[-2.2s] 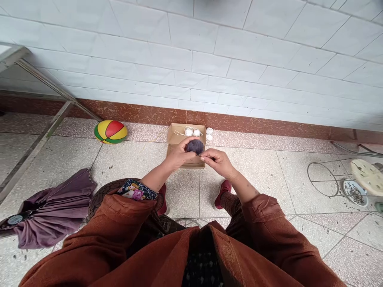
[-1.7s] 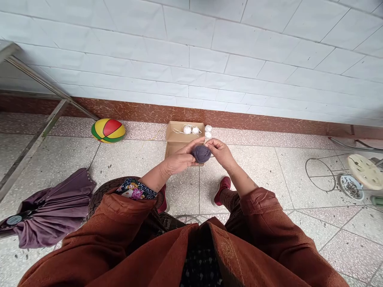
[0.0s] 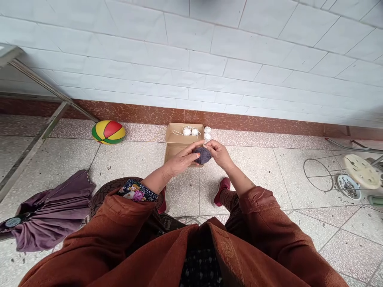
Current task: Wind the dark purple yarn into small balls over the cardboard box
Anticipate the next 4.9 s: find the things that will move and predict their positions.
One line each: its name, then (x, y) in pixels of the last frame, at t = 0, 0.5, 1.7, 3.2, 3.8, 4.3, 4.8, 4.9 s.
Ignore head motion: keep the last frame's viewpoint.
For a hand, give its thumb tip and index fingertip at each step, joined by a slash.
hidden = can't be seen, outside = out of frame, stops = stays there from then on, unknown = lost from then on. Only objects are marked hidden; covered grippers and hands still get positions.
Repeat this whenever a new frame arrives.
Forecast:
large dark purple yarn ball: (202, 155) (195, 152) (192, 148) (198, 157) (191, 147) (195, 146) (197, 157) (200, 158)
left hand: (200, 154)/(206, 143) (199, 161)/(199, 138) (195, 156)/(196, 142) (197, 158)/(201, 140) (193, 147)/(193, 139) (193, 147)/(199, 138) (199, 155)/(201, 142) (199, 155)/(204, 142)
right hand: (202, 145)/(207, 150) (199, 150)/(202, 153) (200, 152)/(200, 154) (196, 146)/(198, 150) (196, 154)/(197, 157) (198, 147)/(202, 151) (196, 150)/(198, 153) (198, 146)/(201, 150)

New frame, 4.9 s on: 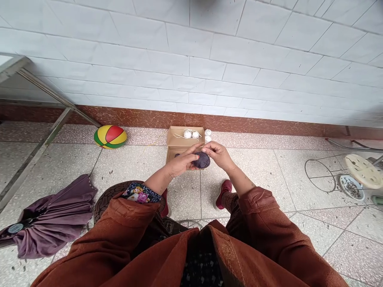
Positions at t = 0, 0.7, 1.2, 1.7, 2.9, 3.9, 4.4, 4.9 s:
large dark purple yarn ball: (202, 160) (194, 148) (203, 160) (203, 161) (203, 161) (198, 158) (193, 151) (197, 150)
left hand: (201, 157)/(206, 144) (195, 144)/(195, 143) (203, 158)/(207, 152) (202, 161)/(207, 149) (205, 159)/(207, 152) (195, 155)/(204, 144) (199, 156)/(196, 141) (197, 153)/(200, 144)

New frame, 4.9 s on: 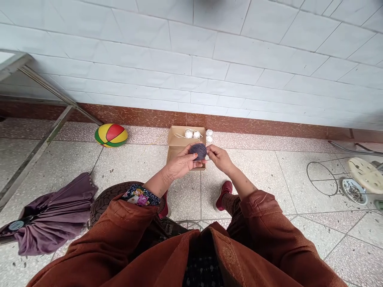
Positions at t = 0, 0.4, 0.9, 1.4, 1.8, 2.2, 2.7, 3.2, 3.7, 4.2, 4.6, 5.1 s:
large dark purple yarn ball: (198, 151) (198, 159) (198, 152) (197, 153) (198, 156) (200, 160) (205, 164) (204, 159) (192, 151) (204, 155) (195, 150) (200, 154)
left hand: (198, 155)/(202, 145) (203, 165)/(200, 144) (199, 158)/(200, 149) (201, 160)/(202, 145) (202, 157)/(202, 148) (205, 160)/(205, 155) (209, 167)/(208, 162) (205, 161)/(208, 149) (198, 154)/(193, 147) (204, 159)/(204, 148) (199, 152)/(196, 147) (200, 156)/(203, 144)
right hand: (205, 152)/(205, 156) (203, 155)/(203, 158) (204, 154)/(206, 158) (201, 161)/(205, 164) (204, 160)/(207, 162) (204, 162)/(206, 163) (204, 161)/(205, 162) (203, 150)/(206, 155) (197, 169)/(198, 171) (205, 149)/(204, 153) (200, 162)/(200, 166) (202, 151)/(201, 154)

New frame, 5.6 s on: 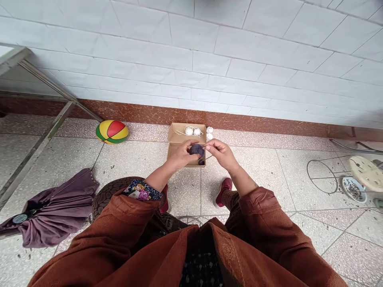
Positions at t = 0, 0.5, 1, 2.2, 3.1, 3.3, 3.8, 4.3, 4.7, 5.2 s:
large dark purple yarn ball: (196, 151) (194, 147) (200, 151) (203, 158) (197, 146) (192, 147) (194, 146) (200, 154) (188, 142) (201, 157)
left hand: (200, 157)/(200, 142) (197, 148)/(196, 140) (198, 152)/(202, 138) (202, 158)/(208, 147) (195, 146)/(199, 138) (194, 145)/(195, 141) (197, 148)/(194, 141) (197, 155)/(202, 140) (192, 144)/(190, 137) (204, 154)/(207, 151)
right hand: (203, 147)/(203, 149) (196, 159)/(196, 163) (202, 146)/(203, 151) (204, 144)/(205, 150) (197, 159)/(197, 162) (199, 159)/(200, 163) (200, 159)/(201, 163) (201, 144)/(204, 150) (197, 155)/(198, 161) (203, 143)/(204, 148)

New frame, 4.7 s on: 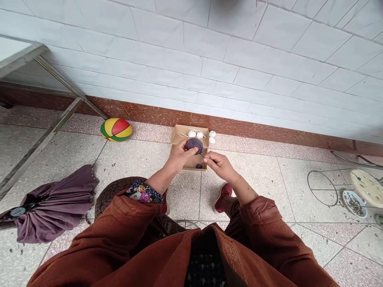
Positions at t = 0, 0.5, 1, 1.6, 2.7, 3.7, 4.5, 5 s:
large dark purple yarn ball: (194, 146) (206, 161) (203, 150) (202, 155) (205, 160) (197, 150) (199, 151) (205, 157)
left hand: (198, 148)/(197, 141) (209, 158)/(211, 156) (203, 150)/(204, 146) (205, 154)/(205, 151) (212, 167)/(210, 154) (199, 153)/(199, 144) (201, 157)/(200, 145) (204, 164)/(207, 147)
right hand: (203, 159)/(203, 165) (208, 148)/(209, 153) (207, 156)/(208, 161) (205, 160)/(203, 159) (206, 149)/(208, 153) (200, 165)/(200, 168) (202, 161)/(202, 164) (207, 148)/(206, 153)

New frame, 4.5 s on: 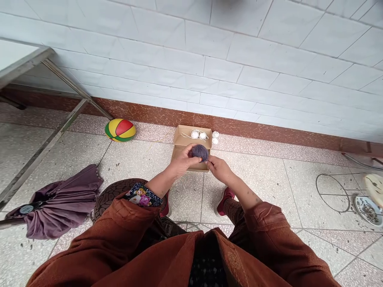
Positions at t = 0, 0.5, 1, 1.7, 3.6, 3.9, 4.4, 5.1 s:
large dark purple yarn ball: (200, 153) (206, 160) (197, 154) (195, 156) (192, 161) (190, 155) (192, 156) (200, 161)
left hand: (202, 159)/(201, 147) (205, 167)/(208, 149) (200, 160)/(201, 147) (199, 163)/(200, 150) (194, 168)/(197, 157) (189, 160)/(197, 151) (195, 164)/(197, 150) (195, 163)/(207, 155)
right hand: (204, 163)/(204, 166) (209, 150)/(208, 155) (201, 166)/(201, 169) (201, 160)/(201, 163) (194, 159)/(197, 163) (196, 158)/(198, 162) (194, 163)/(194, 165) (202, 158)/(201, 161)

